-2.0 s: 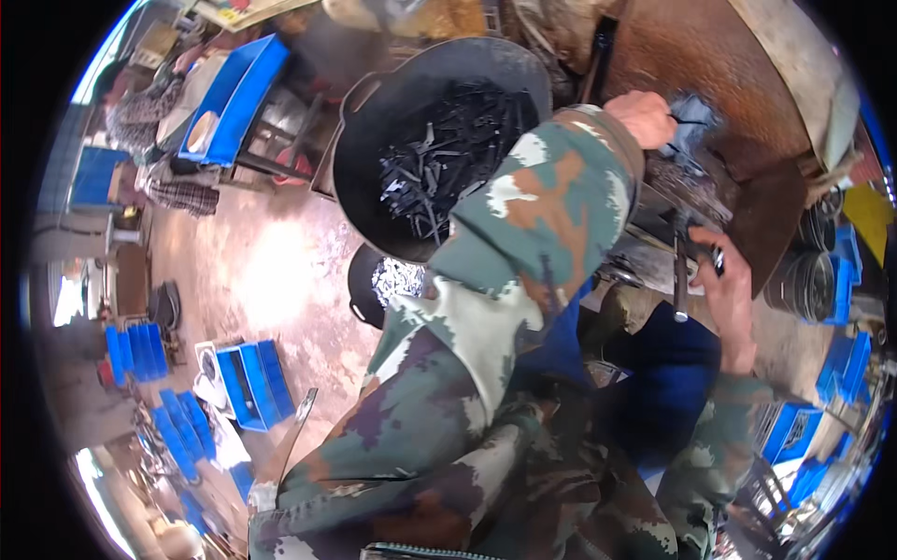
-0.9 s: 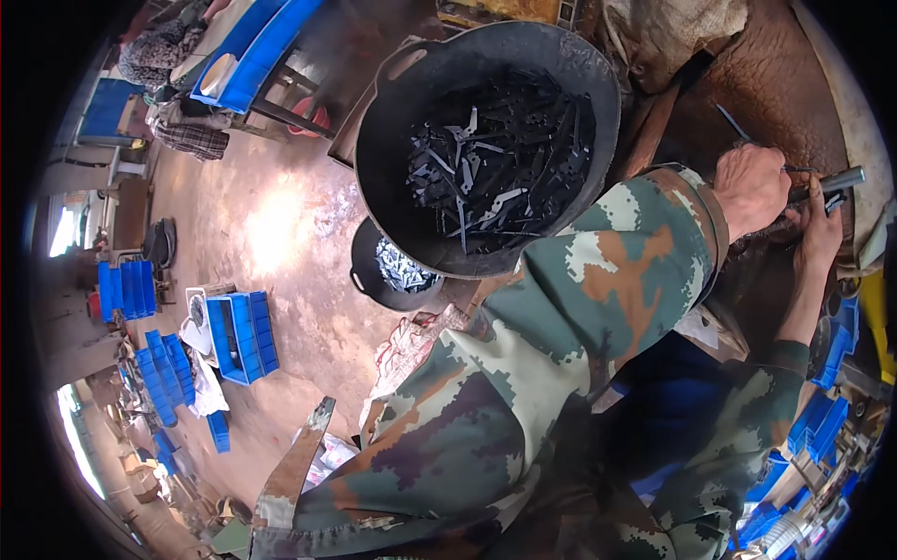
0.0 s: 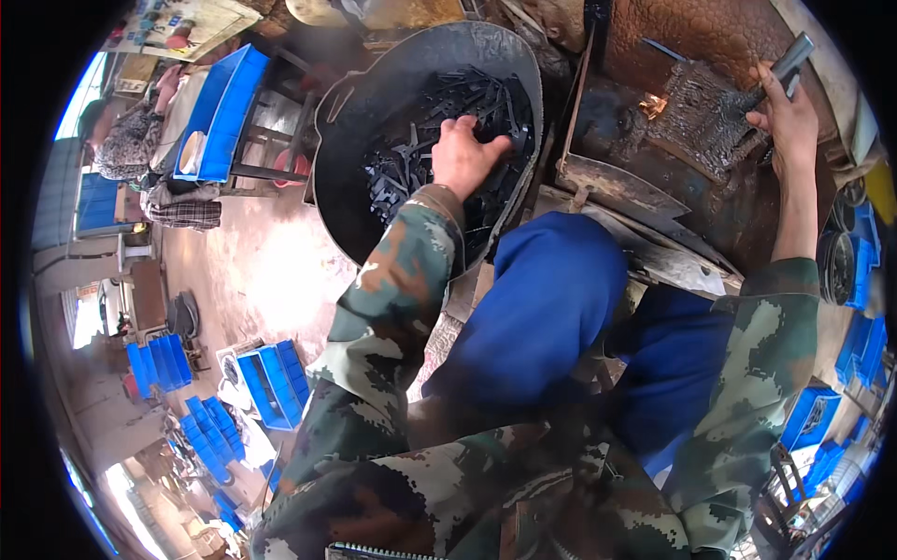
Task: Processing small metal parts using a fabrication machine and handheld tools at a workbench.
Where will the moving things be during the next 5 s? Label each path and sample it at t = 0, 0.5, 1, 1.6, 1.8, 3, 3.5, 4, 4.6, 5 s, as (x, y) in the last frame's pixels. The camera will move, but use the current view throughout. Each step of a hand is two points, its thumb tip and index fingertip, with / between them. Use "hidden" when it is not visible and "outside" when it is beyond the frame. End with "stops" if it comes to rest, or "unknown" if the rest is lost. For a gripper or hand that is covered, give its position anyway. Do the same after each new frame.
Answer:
rusty clamp fixture with steel lever handle: (722, 112) (722, 110) (726, 109) (726, 111) (723, 112) (724, 113) (725, 110) (722, 114) (727, 110) (701, 83)
flat dark metal blade blank: hidden hidden hidden hidden hidden hidden hidden (433, 132) (663, 26) (757, 76)
left hand: (502, 143)/(475, 124) (513, 153)/(486, 114) (429, 131)/(409, 108) (474, 182)/(475, 156) (492, 204)/(499, 174) (440, 117)/(447, 115) (525, 118)/(489, 96) (439, 132)/(435, 127) (635, 48)/(655, 44) (752, 84)/(752, 97)

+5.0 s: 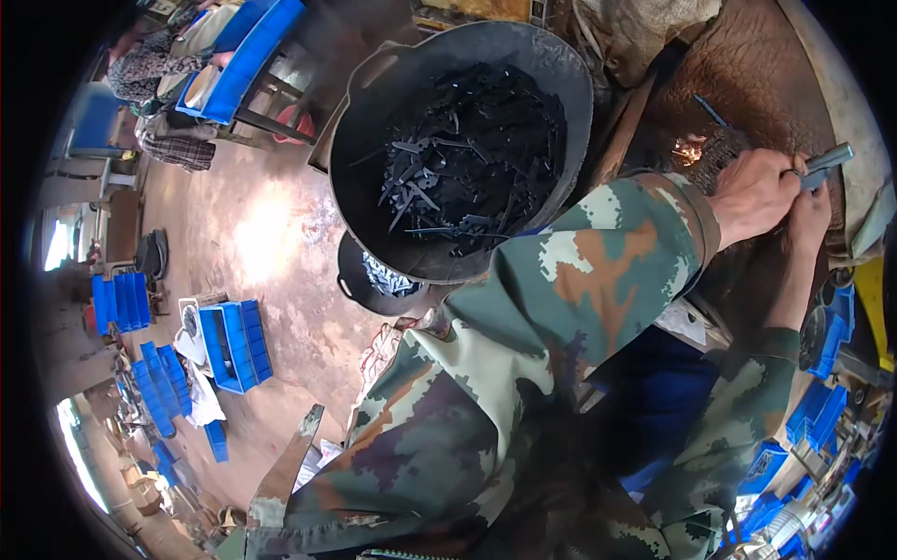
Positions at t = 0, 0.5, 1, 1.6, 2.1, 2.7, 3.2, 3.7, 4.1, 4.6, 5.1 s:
rusty clamp fixture with steel lever handle: (736, 154) (744, 186) (745, 188) (745, 189) (747, 170) (735, 271) (718, 260) stops
thin metal pry tool: (813, 182) hidden hidden hidden hidden (738, 314) (771, 296) (793, 266) (795, 270) (794, 279) (770, 313)
flat dark metal blade blank: hidden hidden hidden hidden hidden hidden hidden (788, 216) (785, 242) (781, 254) hidden
flat dark metal blade blank: (796, 174) (830, 204) (828, 197) (825, 188) (827, 183) (789, 188) (726, 198) (774, 197) (748, 170) (711, 202) (719, 213)
left hand: (790, 180)/(784, 188) (812, 204)/(809, 206) (815, 193)/(808, 196) (820, 197)/(811, 200) (813, 204)/(807, 203) (775, 193)/(764, 188) (713, 194)/(709, 183) (766, 214)/(763, 221) (735, 179)/(730, 184) (695, 191)/(702, 192) (716, 193)/(716, 183)
right hand: (798, 167)/(798, 153) (811, 191)/(806, 174) (811, 193)/(805, 177) (803, 188)/(797, 172) (812, 190)/(805, 173) (718, 318)/(727, 291) (749, 285)/(747, 270) (797, 239)/(794, 224) (794, 245)/(788, 236) (794, 257)/(781, 246) (807, 286)/(795, 277)

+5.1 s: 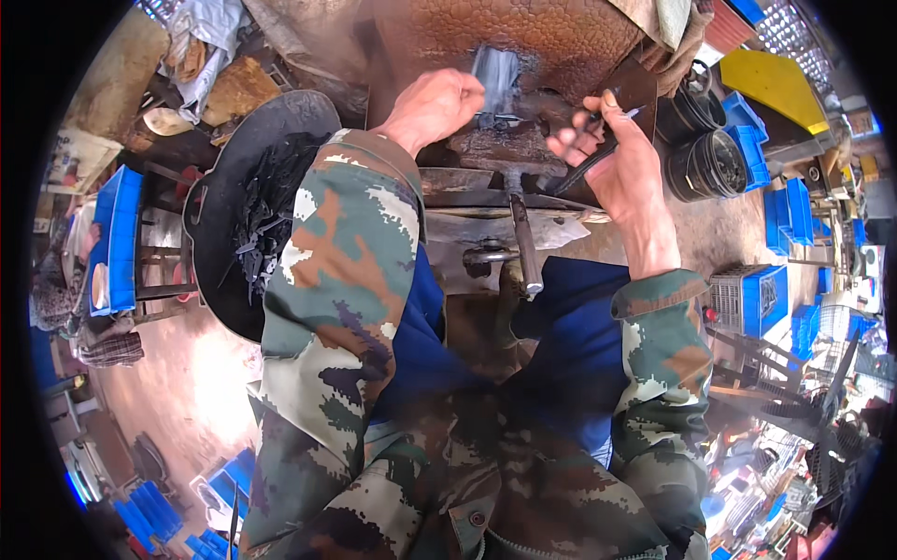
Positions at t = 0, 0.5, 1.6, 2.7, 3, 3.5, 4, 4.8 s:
rusty clamp fixture with steel lever handle: (510, 157) (527, 162) (489, 70) (506, 81) stops
thin metal pry tool: (596, 154) (570, 235) (596, 12) (564, 15) stops
flat dark metal blade blank: hidden hidden hidden (272, 257) (276, 252) (305, 229) (272, 233) (263, 196)
left hand: (474, 106)/(474, 98) (517, 76)/(518, 75) (528, 47)/(528, 47) (276, 263)/(275, 246) (276, 258)/(276, 251) (309, 229)/(318, 223) (280, 237)/(280, 233) (269, 204)/(259, 192)
right hand: (611, 100)/(593, 104) (570, 240)/(548, 214) (558, 13)/(556, 12) (529, 13)/outside stops

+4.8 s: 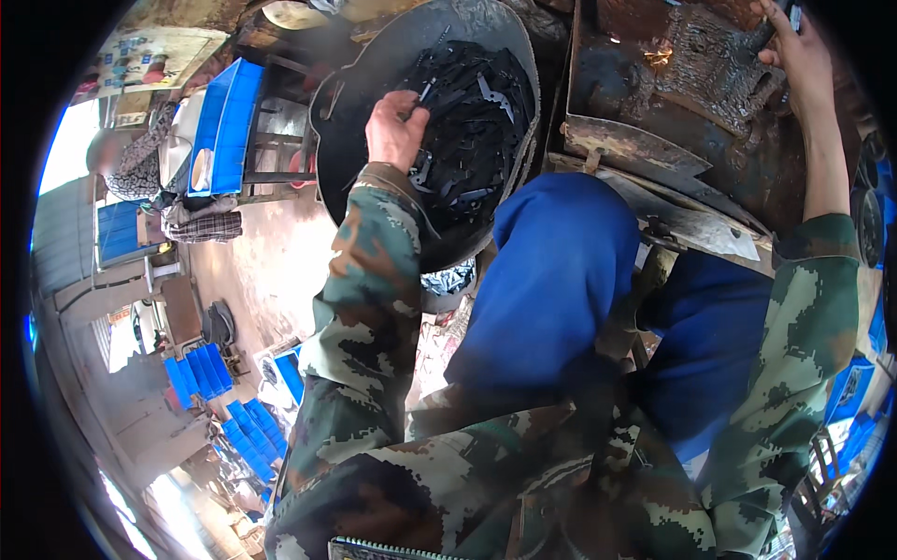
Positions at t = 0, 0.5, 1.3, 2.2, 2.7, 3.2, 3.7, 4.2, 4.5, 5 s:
rusty clamp fixture with steel lever handle: (726, 63) (723, 59) (692, 34) (695, 40) (696, 34) (687, 31) (682, 26) (683, 21) (681, 20) hidden
flat dark metal blade blank: (418, 101) (510, 57) (771, 32) (791, 42) (787, 45) (782, 42) stops
left hand: (423, 111)/(412, 95) outside (758, 51)/(748, 56) (774, 58)/(761, 59) (773, 61)/(762, 57) (772, 59)/(759, 46) (768, 58)/(754, 43) (764, 59)/(753, 43) (763, 60)/(753, 43) (763, 64)/(754, 51)

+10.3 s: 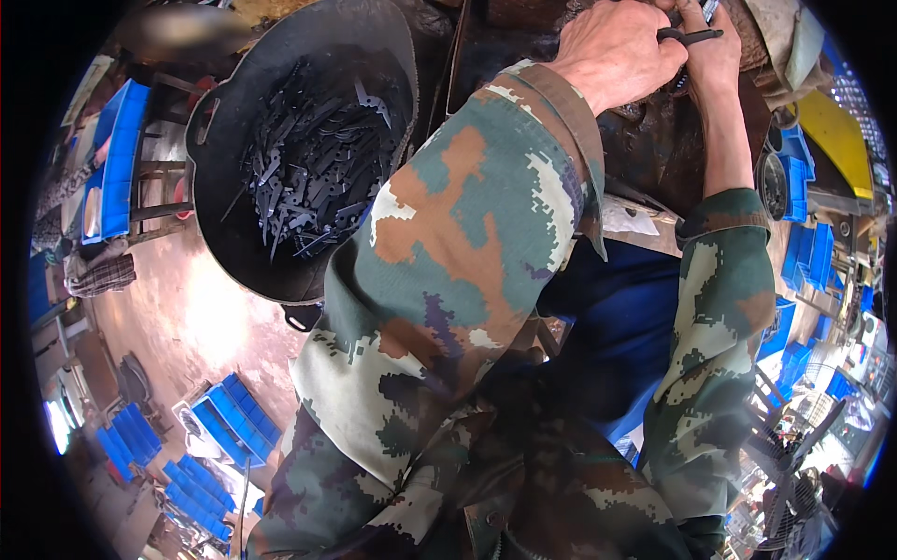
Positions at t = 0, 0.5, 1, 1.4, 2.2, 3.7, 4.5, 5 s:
thin metal pry tool: (708, 14) (708, 16) (711, 17) (710, 15) (706, 14) (615, 212) (714, 115) (724, 122)
flat dark metal blade blank: (690, 35) (690, 37) (693, 40) (692, 38) (689, 38) (609, 45) (663, 50) (602, 63)
left hand: (681, 47)/(656, 38) (679, 47)/(654, 42) (682, 49)/(658, 44) (682, 51)/(658, 44) (682, 52)/(658, 42) (595, 53)/(581, 46) (655, 65)/(646, 79) (578, 62)/(584, 68)
right hand: outside outside/(681, 0) outside/(682, 1) outside/(682, 2) outside/(680, 1) (629, 229)/(610, 201) (692, 82)/(683, 76) (707, 92)/(693, 97)

